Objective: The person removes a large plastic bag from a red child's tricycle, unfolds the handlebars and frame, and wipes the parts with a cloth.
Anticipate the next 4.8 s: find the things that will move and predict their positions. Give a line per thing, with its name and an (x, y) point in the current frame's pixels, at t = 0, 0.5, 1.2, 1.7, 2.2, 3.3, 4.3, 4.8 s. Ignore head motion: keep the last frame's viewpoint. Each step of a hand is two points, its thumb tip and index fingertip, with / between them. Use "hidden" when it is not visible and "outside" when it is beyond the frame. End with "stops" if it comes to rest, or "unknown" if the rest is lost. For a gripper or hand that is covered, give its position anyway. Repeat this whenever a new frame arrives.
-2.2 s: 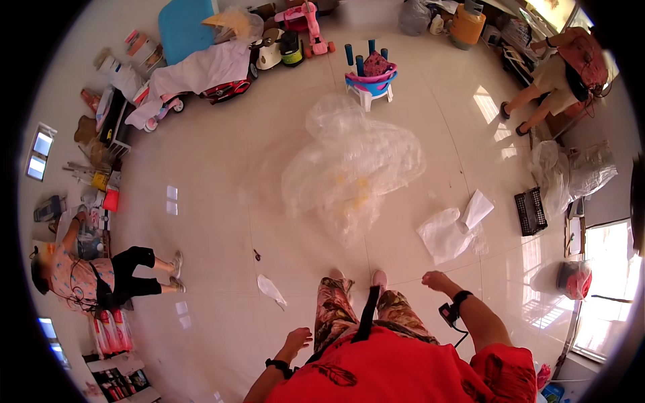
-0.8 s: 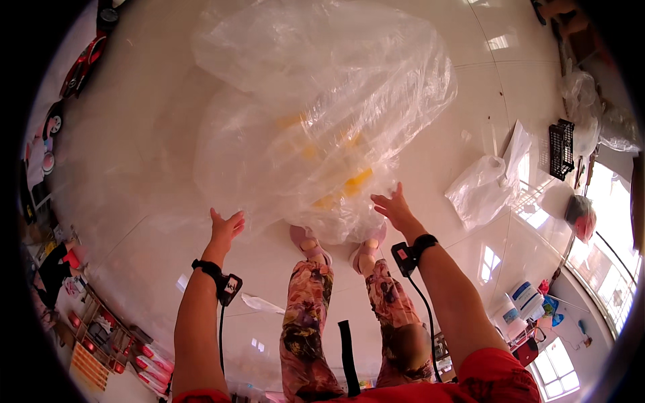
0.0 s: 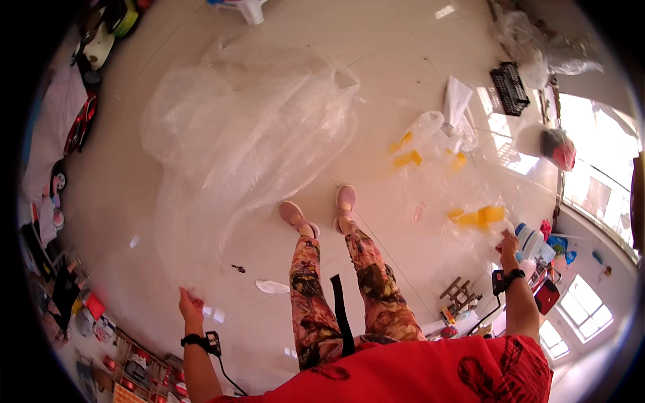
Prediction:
clear plastic bag with yellow tape: (448, 186) (413, 196) (271, 209) (305, 148) (331, 184) (381, 169) (363, 206) (383, 103)
large clear plastic sheet: (242, 136) (236, 227) stops
left hand: (180, 287)/(191, 288) (337, 273)/(312, 231) (213, 281)/(240, 273) (84, 257)/(101, 242) (248, 275)/(256, 274) (362, 299)/(358, 281) (309, 293)/(295, 283) (519, 13)/(515, 19)
right hand: (502, 230)/(501, 230) (387, 314)/(385, 286) (379, 268)/(398, 230) (551, 172)/(541, 175) (437, 271)/(436, 272) (505, 271)/(499, 271) (449, 309)/(455, 295) (571, 167)/(574, 160)

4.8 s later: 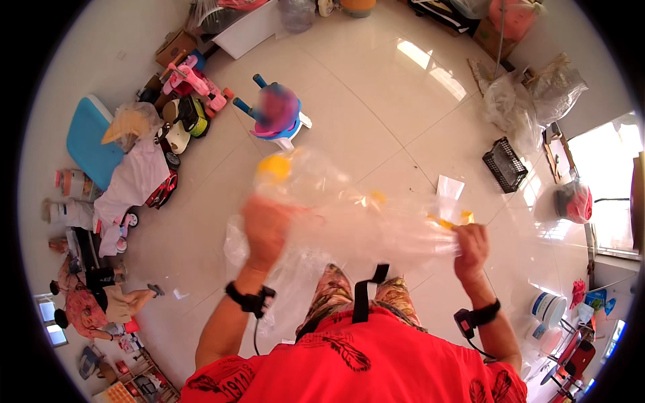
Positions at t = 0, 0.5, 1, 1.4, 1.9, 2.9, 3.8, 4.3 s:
clear plastic bag with yellow tape: (353, 217) (385, 233) (391, 212) (423, 230) (470, 302) outside outside outside
left hand: (292, 213)/(295, 213) (322, 236)/(317, 237) (365, 261)/(374, 229) (379, 238)/(387, 231) (446, 276)/(446, 278) outside outside outside
right hand: (449, 241)/(447, 236) (455, 247)/(450, 242) (396, 235)/(403, 236) (393, 269)/(388, 255) (421, 371)/(430, 370) outside outside outside

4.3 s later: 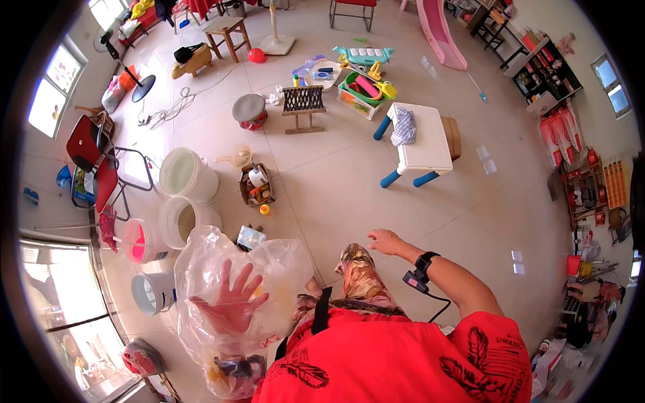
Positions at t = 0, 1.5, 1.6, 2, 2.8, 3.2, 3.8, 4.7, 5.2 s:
clear plastic bag with yellow tape: (240, 297) (343, 115) (344, 112) (390, 120) (484, 246) (482, 255) (480, 233) (458, 220) (504, 251)
checkered cloth: (403, 126) (395, 119) (379, 112) (405, 100) (501, 259) (508, 272) (478, 242) (514, 264) (471, 307)
left hand: (191, 296)/(228, 262) (313, 101)/(344, 119) (312, 99)/(344, 117) (386, 90)/(408, 117) (505, 231)/(499, 253) (509, 252)/(503, 270) (516, 238)/(514, 246) (480, 254)/(475, 259) (507, 272)/(503, 272)
right hand: (369, 246)/(369, 236) (389, 140)/(386, 126) (380, 139)/(375, 119) (391, 116)/(399, 104) (492, 252)/(503, 249) (504, 265)/(510, 263) (476, 253)/(476, 249) (498, 261)/(508, 262) (394, 260)/(396, 259)

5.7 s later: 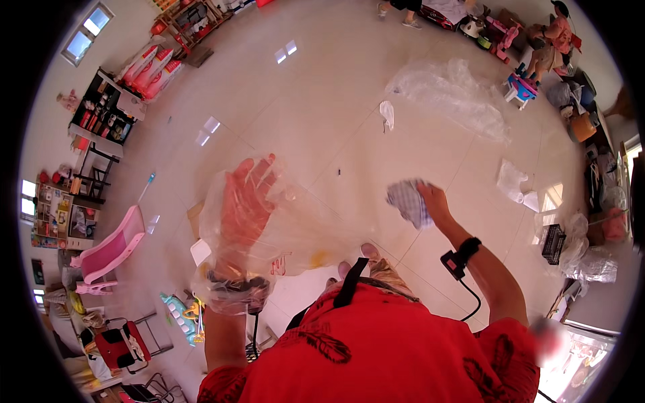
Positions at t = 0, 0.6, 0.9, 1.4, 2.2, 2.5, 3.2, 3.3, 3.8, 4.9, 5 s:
clear plastic bag with yellow tape: (267, 232) (197, 238) (291, 262) (303, 258) (296, 246) (322, 219) (334, 230) (321, 228) (324, 242) (329, 242) (336, 241)
checkered cloth: (408, 201) (397, 255) (345, 219) (323, 193) (389, 207) (378, 261) (389, 261) (404, 273) (351, 212) (392, 222) (375, 219)
left hand: (228, 175)/(252, 161) (163, 229)/(183, 204) (286, 218)/(315, 211) (289, 197)/(315, 195) (290, 203)/(309, 202) (311, 149)/(327, 167) (310, 185)/(327, 204) (285, 187)/(302, 204) (342, 217)/(347, 228) (345, 223)/(356, 222) (357, 216)/(370, 217)
right hand: (418, 187)/(417, 192) (393, 245)/(393, 243) (356, 219)/(354, 208) (309, 209)/(309, 196) (397, 203)/(396, 198) (388, 267)/(387, 266) (392, 270)/(389, 266) (405, 268)/(405, 266) (364, 240)/(359, 231) (396, 215)/(396, 212) (382, 223)/(381, 217)

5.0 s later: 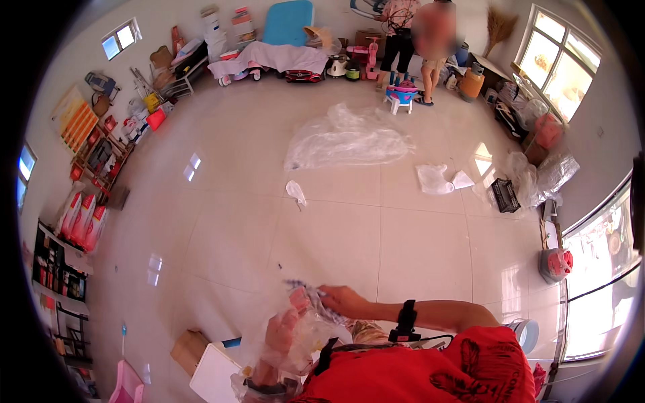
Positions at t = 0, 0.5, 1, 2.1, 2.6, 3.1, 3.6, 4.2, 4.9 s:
clear plastic bag with yellow tape: (287, 338) (296, 318) (320, 270) (281, 188) (287, 194) (285, 197) (284, 197) (281, 199) (287, 184)
checkered cloth: (317, 300) (413, 303) (425, 258) (413, 79) (418, 77) (418, 71) (418, 72) (422, 81) (432, 208)
left hand: (292, 312)/(305, 305) (285, 293)/(303, 292) (339, 266)/(349, 271) (302, 186)/(311, 197) (307, 192)/(316, 197) (306, 197)/(315, 202) (305, 199)/(314, 201) (305, 198)/(314, 203) (303, 182)/(311, 189)
right hand: (324, 301)/(322, 296) (411, 302)/(414, 298) (426, 253)/(427, 249) (410, 67)/(413, 44) (415, 65)/(419, 41) (415, 58)/(417, 35) (414, 58)/(415, 35) (419, 69)/(420, 46) (434, 201)/(437, 201)

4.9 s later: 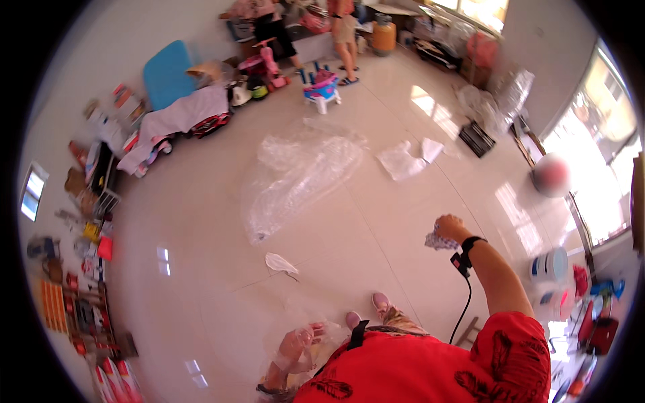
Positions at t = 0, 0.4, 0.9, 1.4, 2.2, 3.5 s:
clear plastic bag with yellow tape: (297, 345) (326, 313) (397, 241) (435, 248) (457, 346) (393, 303)
checkered cloth: (440, 240) (461, 346) (453, 341) (439, 298) (406, 396) (426, 367)
left hand: (312, 335)/(321, 326) (344, 306)/(351, 303) (419, 252)/(427, 243) (432, 301)/(444, 304) (448, 371)/(455, 375) (402, 330)/(412, 324)
right hand: (441, 232)/(441, 227) (465, 337)/(464, 336) (460, 340)/(462, 335) (435, 315)/(435, 306) (413, 398)/(414, 393) (433, 367)/(434, 365)

